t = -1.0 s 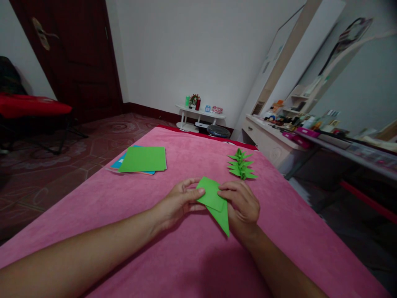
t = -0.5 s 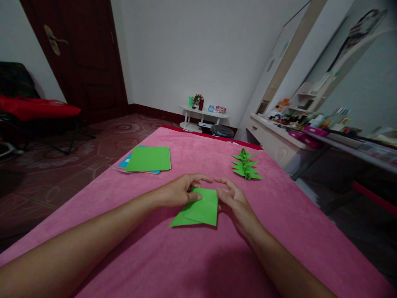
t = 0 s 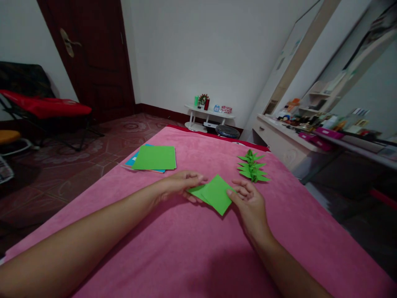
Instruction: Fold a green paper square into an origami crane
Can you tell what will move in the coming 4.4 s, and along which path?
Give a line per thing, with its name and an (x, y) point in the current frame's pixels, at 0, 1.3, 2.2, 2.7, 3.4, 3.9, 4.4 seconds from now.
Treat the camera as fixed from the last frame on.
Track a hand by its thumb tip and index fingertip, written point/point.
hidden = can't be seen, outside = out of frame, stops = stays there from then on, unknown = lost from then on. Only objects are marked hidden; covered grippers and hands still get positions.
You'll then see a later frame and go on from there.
partly folded green origami paper: (215, 195) (209, 194) (202, 209) (201, 208) (205, 208) stops
left hand: (205, 178)/(210, 182) (203, 182)/(200, 179) (193, 217)/(201, 209) (190, 213)/(195, 216) (194, 215)/(207, 213) (197, 219)/(195, 223) (194, 225)/(202, 225)
right hand: (228, 190)/(233, 182) (222, 194)/(227, 183) (210, 227)/(203, 219) (212, 212)/(210, 219) (212, 220)/(211, 219) (221, 217)/(217, 220) (218, 215)/(218, 218)

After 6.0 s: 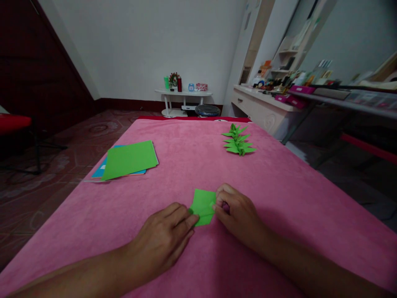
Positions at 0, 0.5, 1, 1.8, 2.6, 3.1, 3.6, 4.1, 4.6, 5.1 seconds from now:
partly folded green origami paper: (202, 208) (203, 207) (204, 206) (206, 205) (208, 161) (205, 192) (213, 188) (220, 178) stops
left hand: (191, 230)/(199, 222) (195, 234)/(200, 221) (197, 237)/(206, 231) (198, 235)/(209, 227) (197, 164)/(198, 161) (207, 174)/(203, 181) (213, 182)/(210, 190) (218, 182)/(218, 174) (206, 172)/(209, 184) (205, 166)/(204, 188)
right hand: (221, 205)/(222, 211) (220, 205)/(221, 211) (219, 206)/(223, 210) (215, 205)/(218, 194) (217, 165)/(226, 170) (216, 168)/(213, 167) (219, 168)/(222, 173) (232, 161)/(233, 165) stops

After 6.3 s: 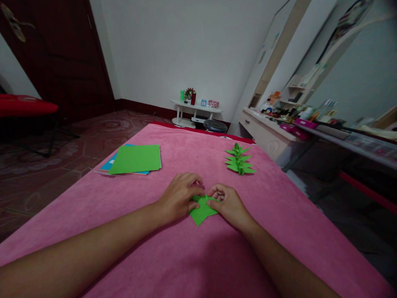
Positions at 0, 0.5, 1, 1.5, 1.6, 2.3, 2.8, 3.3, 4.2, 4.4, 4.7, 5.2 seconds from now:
left hand: (202, 205)/(207, 195) (198, 211)/(205, 212) (202, 217)/(202, 219) (199, 205)/(199, 213) (198, 205)/(200, 211) (191, 207)/(193, 203) (195, 207)/(198, 203) (194, 209)/(198, 203) (193, 204)/(195, 203) (196, 204)/(194, 202) stops
right hand: (210, 203)/(209, 197) (213, 206)/(209, 205) (217, 212)/(211, 207) (211, 208)/(208, 208) (210, 207)/(208, 208) (209, 206)/(210, 208) (209, 205)/(210, 208) (200, 206)/(203, 208) (200, 206)/(203, 208) (199, 206)/(203, 208) (209, 209)/(208, 208) (212, 207)/(211, 209)

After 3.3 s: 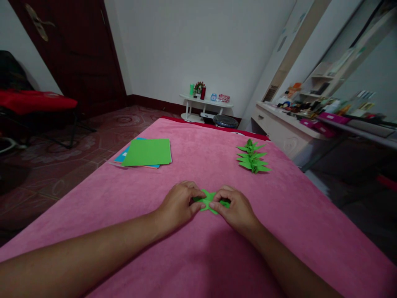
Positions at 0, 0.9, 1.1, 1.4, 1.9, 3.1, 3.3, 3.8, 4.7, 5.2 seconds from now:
partly folded green origami paper: (208, 201) (208, 202) (209, 202) (212, 203) (213, 203) (215, 204) (214, 203) (226, 173) (231, 194) (232, 201)
left hand: (205, 205)/(209, 200) (204, 201)/(206, 200) (207, 201)/(205, 198) (207, 203)/(205, 198) (207, 204)/(205, 199) (206, 204)/(205, 199) (206, 204)/(206, 195) (209, 175)/(206, 166) (236, 193)/(233, 199) (242, 203)/(238, 205)
right hand: (211, 203)/(214, 205) (211, 203)/(214, 205) (210, 203)/(214, 205) (220, 207)/(219, 205) (224, 205)/(222, 206) (223, 196)/(225, 197) (221, 203)/(228, 207) (229, 180)/(232, 187) (232, 187)/(230, 187) (243, 180)/(238, 197)

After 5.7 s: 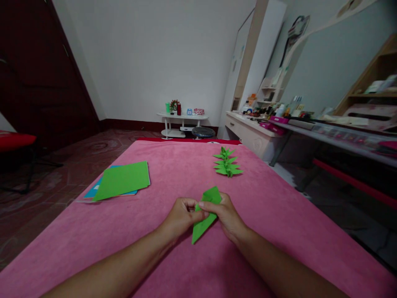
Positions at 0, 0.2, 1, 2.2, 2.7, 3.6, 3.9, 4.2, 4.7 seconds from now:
partly folded green origami paper: (205, 214) (206, 215) (193, 191) (200, 190) (195, 194) (197, 191) (201, 198) (203, 202) (202, 203)
left hand: (212, 214)/(209, 214) (213, 214)/(210, 216) (197, 193)/(200, 193) (195, 191)/(196, 201) (202, 197)/(200, 193) (201, 196)/(203, 200) (206, 202)/(205, 206) stops
right hand: (201, 204)/(208, 206) (202, 203)/(209, 206) (195, 202)/(195, 203) (201, 199)/(199, 202) (197, 204)/(199, 210) (199, 201)/(200, 208) (207, 190)/(210, 177) stops

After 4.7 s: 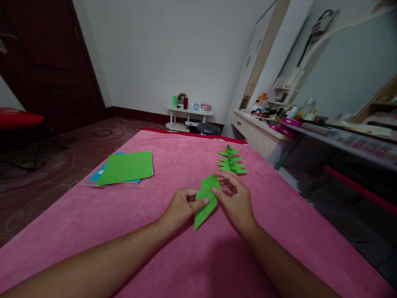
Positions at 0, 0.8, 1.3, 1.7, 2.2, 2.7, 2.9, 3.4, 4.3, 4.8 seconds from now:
left hand: (212, 200)/(211, 203) (211, 200)/(211, 203) (210, 199)/(210, 201) (211, 199)/(210, 202) (210, 201)/(209, 204) (209, 200)/(209, 205) (209, 200)/(209, 205) (209, 200)/(209, 205) (210, 199)/(209, 202) (206, 193)/(208, 202)
right hand: (215, 188)/(215, 175) (217, 185)/(216, 184) (213, 189)/(210, 188) (213, 188)/(212, 186) (217, 185)/(215, 186) (220, 185)/(217, 184) (220, 186)/(216, 183) (221, 184)/(217, 180) (215, 191)/(211, 193) (212, 193)/(207, 195)

